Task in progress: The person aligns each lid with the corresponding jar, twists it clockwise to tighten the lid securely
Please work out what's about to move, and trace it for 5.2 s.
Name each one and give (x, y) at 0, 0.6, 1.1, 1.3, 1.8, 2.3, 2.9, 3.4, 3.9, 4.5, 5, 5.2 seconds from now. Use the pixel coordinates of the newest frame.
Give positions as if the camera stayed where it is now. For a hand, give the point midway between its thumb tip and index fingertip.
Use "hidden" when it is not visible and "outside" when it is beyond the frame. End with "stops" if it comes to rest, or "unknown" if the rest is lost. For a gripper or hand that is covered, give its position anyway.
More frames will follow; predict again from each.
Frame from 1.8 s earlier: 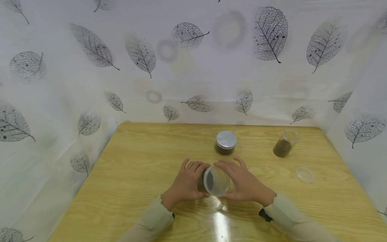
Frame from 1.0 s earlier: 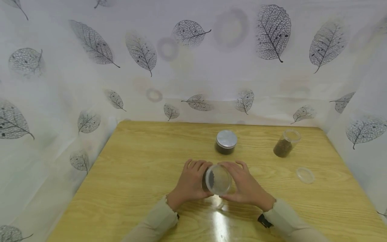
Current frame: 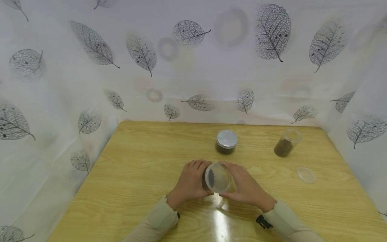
large clear lidded jar with dark contents: (215, 178) (191, 159) (178, 147) stops
left hand: (212, 179) (192, 158) (178, 146) (176, 145) (173, 144) (179, 140) (252, 145) (278, 139) (289, 140) (291, 144) stops
right hand: (220, 178) (249, 166) (277, 161) (283, 161) (296, 159) (314, 161) (308, 172) (302, 173) stops

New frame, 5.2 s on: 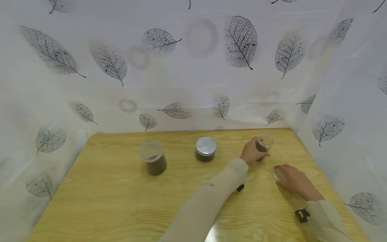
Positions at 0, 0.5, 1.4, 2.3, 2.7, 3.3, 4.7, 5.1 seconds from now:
small clear jar with dark contents: (263, 147) (255, 149) (229, 185) (215, 193) (214, 194) (214, 193) (211, 197) (211, 197)
small translucent round lid: (281, 175) (281, 173) (256, 176) (231, 191) (225, 191) (224, 192) (220, 196) (220, 197)
left hand: (267, 148) (261, 151) (232, 191) (218, 198) (218, 197) (218, 197) (212, 199) (212, 199)
right hand: (276, 176) (277, 172) (252, 176) (227, 194) (222, 195) (220, 194) (220, 196) (221, 197)

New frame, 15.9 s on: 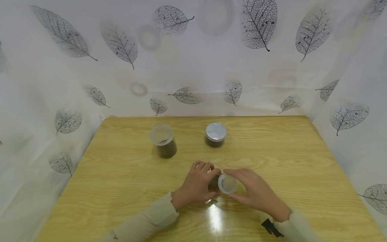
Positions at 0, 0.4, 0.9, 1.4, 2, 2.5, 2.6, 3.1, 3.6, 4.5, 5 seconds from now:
small clear jar with dark contents: (218, 183) (218, 182) (218, 181) (219, 180) (218, 180) (219, 180) (220, 180) (220, 180) (219, 180) (219, 180) (231, 166)
small translucent round lid: (228, 184) (227, 182) (227, 180) (228, 180) (226, 180) (228, 180) (228, 180) (229, 180) (227, 179) (221, 175) (234, 159)
left hand: (220, 184) (220, 183) (220, 183) (221, 182) (220, 181) (221, 181) (222, 181) (222, 181) (222, 182) (220, 181) (220, 172)
right hand: (226, 184) (225, 183) (225, 181) (224, 181) (224, 181) (225, 180) (225, 179) (226, 180) (226, 180) (218, 181) (233, 164)

